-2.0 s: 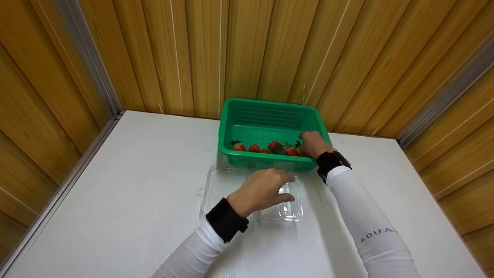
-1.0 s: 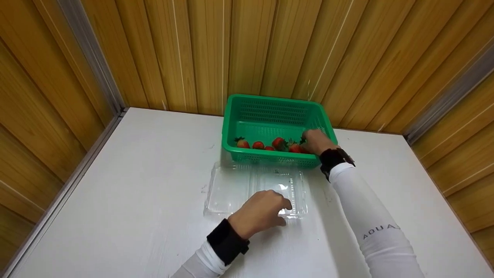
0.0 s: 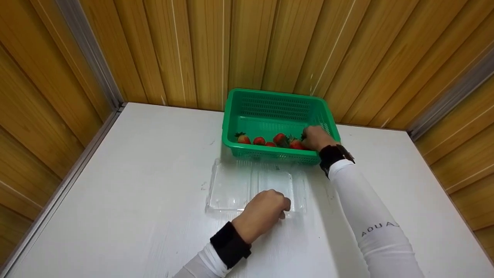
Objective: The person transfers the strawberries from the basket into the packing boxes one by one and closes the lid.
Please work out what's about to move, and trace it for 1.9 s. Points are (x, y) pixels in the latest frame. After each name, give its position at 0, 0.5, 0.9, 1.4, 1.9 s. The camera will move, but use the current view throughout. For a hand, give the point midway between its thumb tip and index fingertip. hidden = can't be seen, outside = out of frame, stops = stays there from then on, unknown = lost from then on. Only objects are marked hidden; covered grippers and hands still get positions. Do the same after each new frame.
right hand: (308, 145) (308, 147) (308, 143) (309, 134) (311, 134)

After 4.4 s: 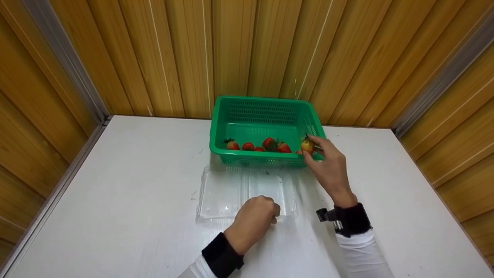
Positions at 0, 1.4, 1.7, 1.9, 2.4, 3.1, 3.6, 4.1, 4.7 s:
red strawberry with yellowish top: (307, 146) (287, 170) (283, 176) (280, 182) (276, 191) (275, 199) stops
right hand: (311, 147) (287, 174) (283, 180) (280, 185) (278, 195) (277, 204) (276, 208) (277, 211) (278, 213)

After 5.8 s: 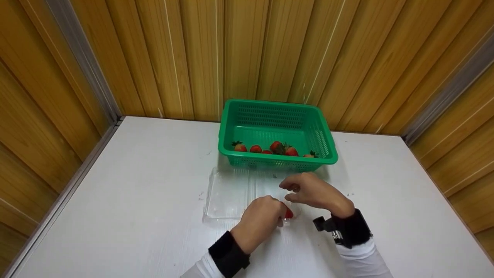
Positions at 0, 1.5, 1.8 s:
right hand: (288, 196) (304, 145) (303, 142)

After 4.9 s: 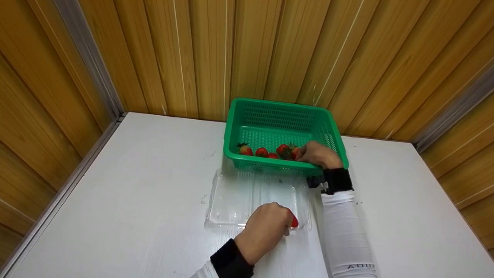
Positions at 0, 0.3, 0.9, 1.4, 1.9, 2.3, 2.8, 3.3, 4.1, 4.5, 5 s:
bright red strawberry: hidden hidden hidden hidden hidden hidden hidden (301, 156) (312, 152) (308, 156) (302, 168)
right hand: (300, 166) (301, 166) (300, 167) (300, 166) (300, 165) (299, 167) (301, 164) (305, 154) (316, 149) (312, 154) (304, 166)

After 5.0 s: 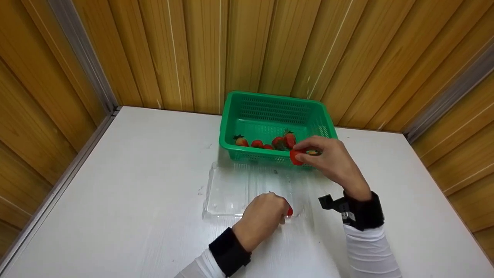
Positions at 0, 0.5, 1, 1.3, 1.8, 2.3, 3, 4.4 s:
bright red strawberry: (297, 157) (292, 166) (278, 179) (271, 185) (267, 193) (269, 192) hidden hidden
right hand: (300, 156) (293, 166) (279, 179) (273, 186) (271, 194) (271, 198) (271, 200) (272, 195)

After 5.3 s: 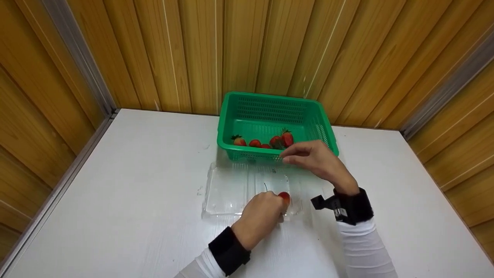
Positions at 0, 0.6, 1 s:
right hand: (287, 162) (296, 137) (302, 136)

